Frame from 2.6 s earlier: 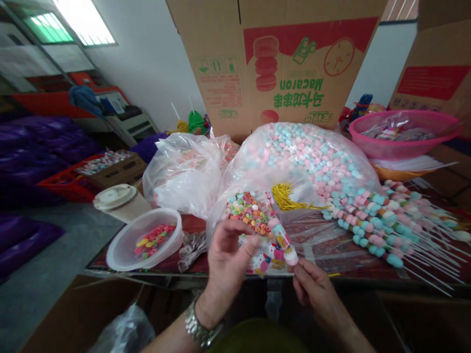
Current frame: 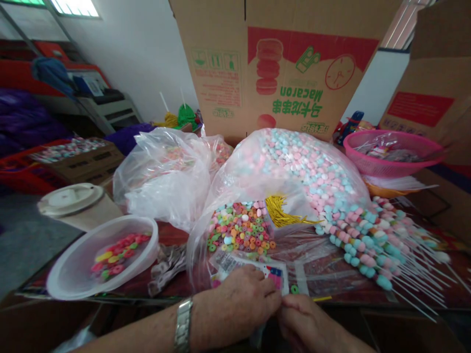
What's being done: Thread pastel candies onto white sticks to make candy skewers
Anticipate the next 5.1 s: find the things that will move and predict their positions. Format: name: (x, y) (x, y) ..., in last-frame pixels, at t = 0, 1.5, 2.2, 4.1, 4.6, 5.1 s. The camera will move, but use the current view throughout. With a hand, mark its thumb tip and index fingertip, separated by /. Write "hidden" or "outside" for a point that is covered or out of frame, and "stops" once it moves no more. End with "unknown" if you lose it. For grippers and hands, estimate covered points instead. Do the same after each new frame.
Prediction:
pastel candy skewer: hidden (261, 308) (261, 315) (247, 283) (303, 287) hidden
clear printed candy wrapper: hidden (259, 313) (260, 319) (249, 278) (303, 283) hidden
gold twist tie: hidden (267, 272) (275, 284) (241, 303) hidden hidden
left hand: (268, 313)/(272, 314) (273, 280)/(271, 299) (275, 282)/(260, 278) (230, 297)/(232, 343) (306, 347)/outside (253, 272)/(254, 252)
right hand: (273, 318)/(277, 345) (274, 284)/(269, 253) (272, 289)/(270, 302) (255, 301)/(253, 316) (303, 313)/(300, 291) unknown

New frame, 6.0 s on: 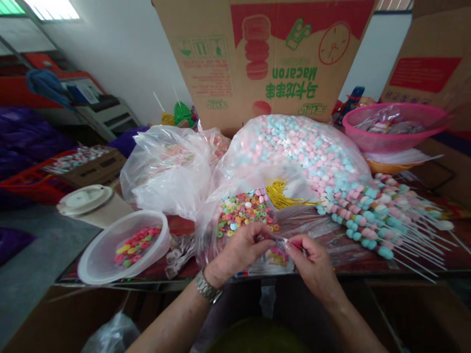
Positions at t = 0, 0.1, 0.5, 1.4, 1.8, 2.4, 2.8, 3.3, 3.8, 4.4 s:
pastel candy skewer: hidden hidden hidden (337, 256) (314, 258) (278, 255) (271, 239) (266, 232) (266, 223) (274, 269)
clear printed candy wrapper: (271, 247) (281, 253) (290, 253) (284, 252) (283, 243) (263, 237) (266, 230) (263, 229) (265, 221) (273, 267)
left hand: (274, 246)/(275, 240) (283, 255)/(283, 258) (297, 263)/(291, 266) (278, 252)/(287, 246) (287, 243)/(275, 213) (259, 218)/(274, 231) (282, 237)/(290, 252) (282, 226)/(286, 239) (291, 238)/(306, 256) (281, 277)/(280, 264)
right hand: (287, 244)/(284, 249) (294, 254)/(293, 256) (308, 253)/(312, 272) (388, 277)/(366, 263) (341, 281)/(326, 279) (292, 279)/(281, 280) (297, 283)/(283, 271) (292, 272)/(280, 263) (290, 271)/(277, 266) (316, 274)/(328, 301)

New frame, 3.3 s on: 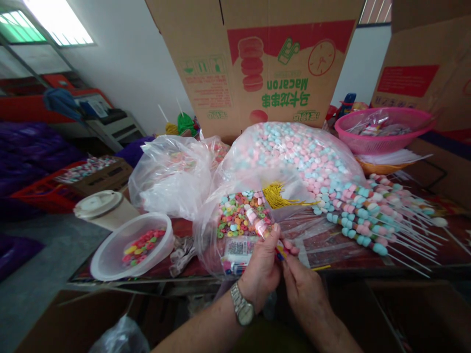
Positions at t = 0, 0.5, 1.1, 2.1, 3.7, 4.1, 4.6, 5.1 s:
pastel candy skewer: (263, 229) (263, 221) (269, 262) hidden (247, 255) (249, 255) (258, 267) (258, 282)
clear printed candy wrapper: (261, 227) (262, 220) (269, 262) hidden (247, 257) (249, 256) (257, 271) (257, 287)
gold twist tie: hidden hidden hidden hidden hidden (286, 187) (268, 243) (271, 259)
left hand: (276, 222)/(281, 235) (286, 234)/(301, 251) (276, 269)/(276, 259) unknown
right hand: (287, 266)/(277, 259) (285, 265)/(274, 261) (307, 265)/(319, 291) (288, 282)/(276, 276) (276, 193)/(275, 190) (285, 187)/(287, 191) (273, 249)/(269, 223) (273, 263)/(273, 229)

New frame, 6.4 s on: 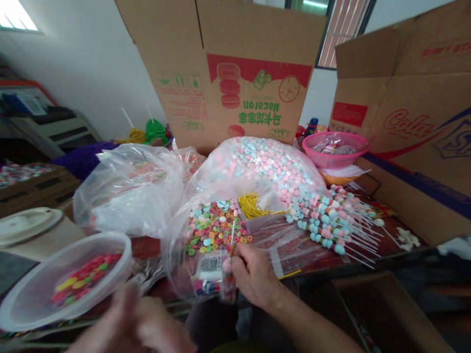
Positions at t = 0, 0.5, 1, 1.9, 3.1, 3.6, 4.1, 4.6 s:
pastel candy skewer: (229, 272) (241, 256) hidden hidden hidden hidden hidden hidden
clear printed candy wrapper: (229, 277) (242, 253) hidden hidden hidden hidden hidden hidden
pastel candy skewer: hidden hidden hidden hidden (323, 235) (325, 241) (300, 260) (312, 253)
clear printed candy wrapper: hidden hidden (237, 264) (233, 253) (264, 271) (252, 257) (250, 257) (253, 260)
right hand: (227, 270)/(225, 284) (231, 288)/(235, 284) (368, 313)/(371, 311) (262, 257)/(261, 244) (284, 261)/(289, 278) (342, 235)/(338, 238) (337, 274)/(323, 264) (343, 274)/(333, 262)

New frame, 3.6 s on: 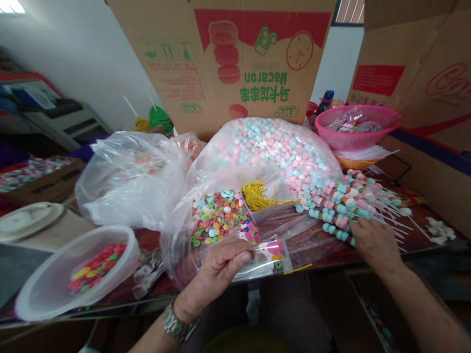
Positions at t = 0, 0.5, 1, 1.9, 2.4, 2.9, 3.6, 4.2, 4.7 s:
pastel candy skewer: (340, 233) (313, 261) (328, 254) (278, 256) (230, 250) (254, 225) (250, 284) (231, 309) (221, 288)
clear printed candy wrapper: (258, 256) (255, 256) (258, 260) (260, 244) (231, 245) (255, 218) (253, 281) (235, 308) (227, 291)
left hand: (248, 255)/(257, 256) (246, 253)/(253, 256) (251, 255)/(247, 273) (224, 237)/(212, 211) (248, 233)/(248, 253) (267, 252)/(283, 262) (267, 281)/(268, 292) (261, 271)/(257, 295) (251, 301)/(253, 300)
right hand: (362, 228)/(355, 231) (359, 278)/(342, 267) (366, 279)/(354, 265) (305, 286)/(296, 288) (265, 290)/(263, 308) (265, 277)/(255, 277) (290, 265)/(288, 270) (271, 269)/(262, 260) (261, 299)/(259, 314)

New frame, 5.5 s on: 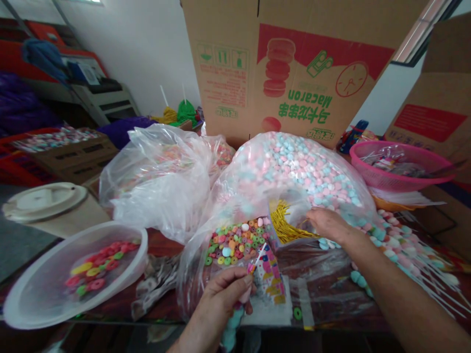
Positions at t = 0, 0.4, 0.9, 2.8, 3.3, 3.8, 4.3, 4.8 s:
pastel candy skewer: (240, 306) (265, 331) outside (250, 331) (333, 324) hidden hidden hidden
clear printed candy wrapper: (239, 309) (264, 336) outside (251, 325) (331, 320) hidden hidden hidden
gold twist tie: (303, 222) (281, 295) (293, 322) outside outside hidden hidden hidden
clear printed candy wrapper: hidden hidden hidden hidden hidden (256, 278) (274, 293) (300, 324)
left hand: (254, 277)/(251, 286) (283, 300)/(279, 299) (291, 325)/(287, 336) outside outside (254, 266)/(248, 267) (280, 311)/(285, 303) (311, 334)/(302, 338)
right hand: (313, 220)/(310, 227) (283, 312)/(283, 337) (308, 337)/outside outside (334, 352)/(326, 338) outside (291, 316)/(285, 325) (326, 327)/outside

